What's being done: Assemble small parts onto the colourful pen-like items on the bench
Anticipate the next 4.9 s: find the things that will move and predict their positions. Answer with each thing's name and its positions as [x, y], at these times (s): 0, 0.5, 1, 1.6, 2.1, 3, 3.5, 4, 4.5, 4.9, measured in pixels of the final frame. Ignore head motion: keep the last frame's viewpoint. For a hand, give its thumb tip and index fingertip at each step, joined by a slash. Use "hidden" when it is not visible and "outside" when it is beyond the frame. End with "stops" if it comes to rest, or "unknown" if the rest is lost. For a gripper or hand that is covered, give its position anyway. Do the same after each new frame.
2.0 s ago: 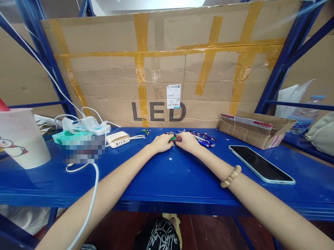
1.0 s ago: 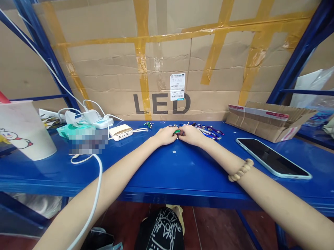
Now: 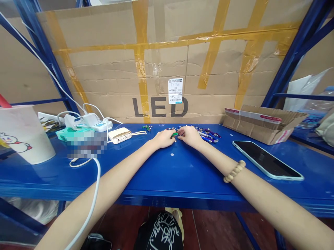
green pen-like barrel: [175, 135] [175, 135] [175, 135] [175, 135] [175, 135] [176, 134] [176, 135] [175, 135] [168, 129] [162, 125]
left hand: [174, 137]/[177, 136] [174, 137]/[177, 135] [174, 137]/[177, 137] [175, 138]/[175, 138] [174, 138]/[177, 136] [174, 138]/[178, 135] [174, 138]/[178, 135] [174, 138]/[177, 137] [171, 131]/[170, 133] [167, 126]/[165, 129]

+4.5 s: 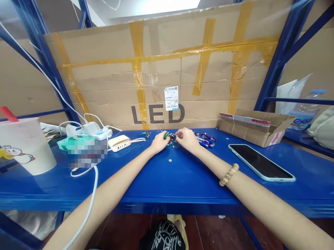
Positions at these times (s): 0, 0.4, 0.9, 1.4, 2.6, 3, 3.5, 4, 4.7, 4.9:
green pen-like barrel: [166, 135] [160, 132] [179, 138] [177, 137] [167, 135] [169, 137] [169, 137] [174, 137] [168, 131] [168, 131]
left hand: [169, 137]/[168, 139] [165, 132]/[163, 135] [179, 140]/[179, 141] [177, 137]/[178, 138] [170, 134]/[168, 137] [172, 135]/[171, 138] [172, 135]/[171, 139] [175, 136]/[177, 136] [170, 132]/[171, 133] [170, 132]/[171, 133]
right hand: [178, 137]/[175, 135] [180, 140]/[175, 137] [180, 140]/[176, 137] [179, 140]/[177, 138] [174, 145]/[175, 145] [173, 145]/[173, 142] [174, 144]/[175, 145] [173, 143]/[176, 143] [174, 128]/[175, 130] [173, 129]/[173, 130]

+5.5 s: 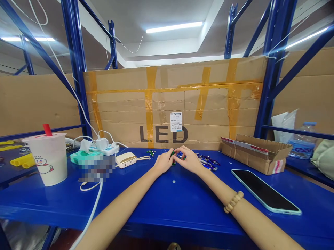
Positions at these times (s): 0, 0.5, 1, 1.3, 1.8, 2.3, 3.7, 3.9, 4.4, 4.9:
green pen-like barrel: [173, 153] [165, 150] [178, 155] [176, 154] [172, 153] [173, 155] [175, 158] [176, 157] [173, 155] [174, 155]
left hand: [173, 155]/[175, 155] [168, 148]/[168, 152] [179, 154]/[180, 155] [178, 155]/[179, 156] [174, 153]/[174, 155] [175, 154]/[175, 157] [177, 159]/[176, 160] [177, 159]/[176, 159] [175, 156]/[176, 156] [176, 155]/[176, 157]
right hand: [175, 156]/[174, 154] [192, 151]/[190, 149] [185, 158]/[182, 155] [180, 162]/[176, 159] [181, 162]/[178, 162] [176, 163]/[174, 160] [180, 162]/[182, 163] [179, 156]/[181, 157] [175, 153]/[175, 154] [176, 153]/[175, 155]

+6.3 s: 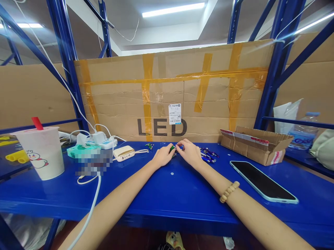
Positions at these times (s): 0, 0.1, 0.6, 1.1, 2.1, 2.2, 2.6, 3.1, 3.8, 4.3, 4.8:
green pen-like barrel: [172, 149] [172, 149] [173, 151] [174, 152] stops
left hand: [176, 148]/[174, 151] [176, 148]/[174, 152] [177, 151]/[175, 153] [178, 153]/[176, 154] [177, 156]/[176, 156] stops
right hand: [178, 146]/[178, 148] [179, 149]/[179, 148] [183, 154]/[181, 154] [182, 155]/[180, 155] [181, 155]/[180, 155] stops

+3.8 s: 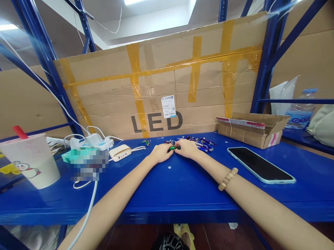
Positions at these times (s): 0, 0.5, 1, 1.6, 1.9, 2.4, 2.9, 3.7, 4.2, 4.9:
right hand: [176, 149]/[175, 149] [176, 149]/[174, 149] [176, 149]/[175, 149] [176, 149]/[175, 150] [176, 149]/[176, 149] [176, 150]/[175, 149] [176, 149]/[176, 147] [176, 144]/[174, 143] [173, 135]/[171, 138] [171, 139]/[170, 138]

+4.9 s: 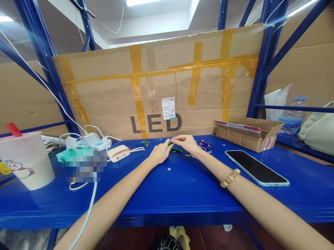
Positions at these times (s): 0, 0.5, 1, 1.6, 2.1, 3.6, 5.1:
right hand: [171, 141]/[170, 140] [172, 143]/[172, 143] [174, 138]/[173, 138] [174, 137]/[173, 136] [173, 139]/[173, 138] [172, 142]/[177, 148] [173, 147]/[177, 150]

